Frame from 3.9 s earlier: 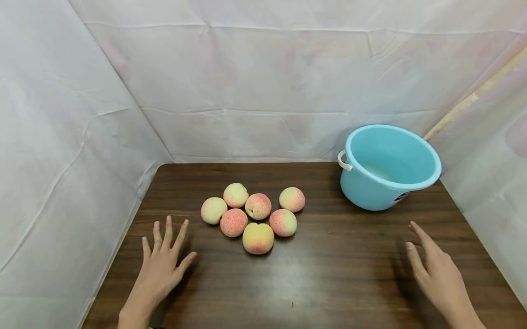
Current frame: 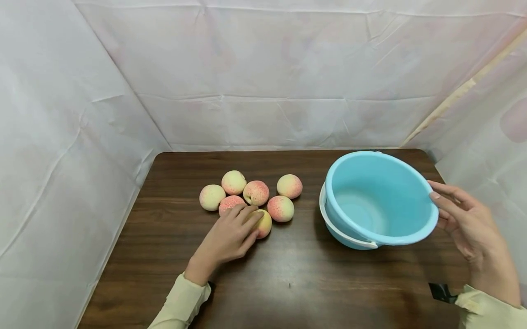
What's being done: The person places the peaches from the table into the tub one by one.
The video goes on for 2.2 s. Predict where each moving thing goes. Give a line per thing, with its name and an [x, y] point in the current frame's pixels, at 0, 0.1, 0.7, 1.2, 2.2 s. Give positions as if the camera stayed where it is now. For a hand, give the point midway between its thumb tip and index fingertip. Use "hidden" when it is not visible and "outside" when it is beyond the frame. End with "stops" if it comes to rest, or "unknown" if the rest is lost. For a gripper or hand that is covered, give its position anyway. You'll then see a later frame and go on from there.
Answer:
light blue plastic bucket: hidden [377, 203] [373, 208] [369, 209] [364, 210]
large yellow peach: [259, 224] [259, 224] [258, 224] [259, 222] [263, 211]
left hand: [259, 224] [263, 225] [267, 225] [268, 228] [271, 214]

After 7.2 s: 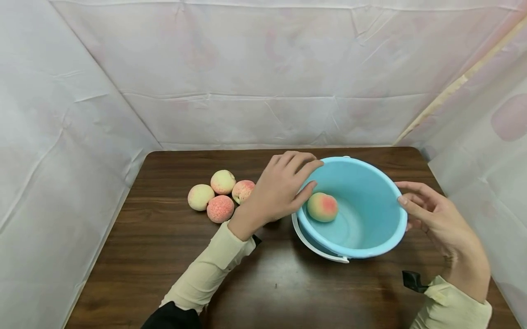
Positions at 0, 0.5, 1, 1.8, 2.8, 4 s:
pale green and pink peach: hidden hidden [270, 209] [270, 209] [270, 212] [279, 179]

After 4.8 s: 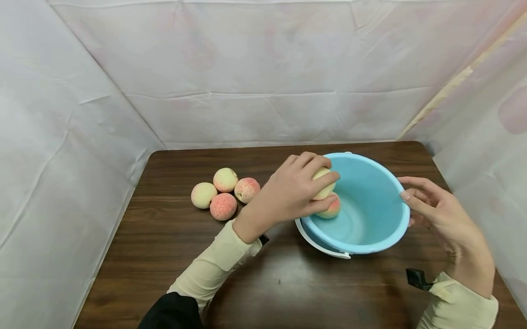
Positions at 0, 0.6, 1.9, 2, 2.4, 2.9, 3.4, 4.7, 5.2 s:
pale green and pink peach: hidden [338, 208] [331, 227] [331, 227] [330, 228] [330, 228] [325, 228] stops

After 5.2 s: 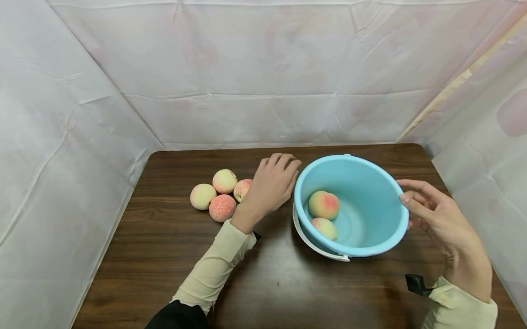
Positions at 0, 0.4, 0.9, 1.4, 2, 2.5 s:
cream and pink peach: hidden hidden hidden [281, 185] [281, 182] [283, 170]
left hand: [298, 168] [296, 177] [290, 183] [291, 183] [289, 182] [290, 170]

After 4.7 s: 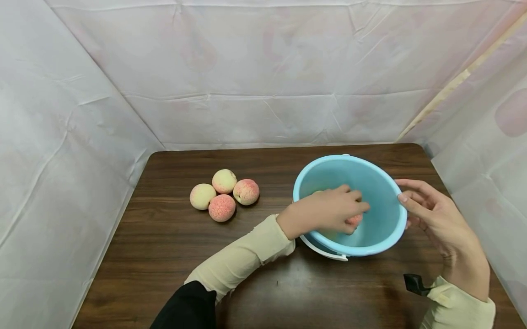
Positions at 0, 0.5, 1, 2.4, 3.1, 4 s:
cream and pink peach: [350, 214] [351, 221] stops
left hand: [359, 221] [362, 229] [359, 234] [343, 194] [304, 180] [260, 190]

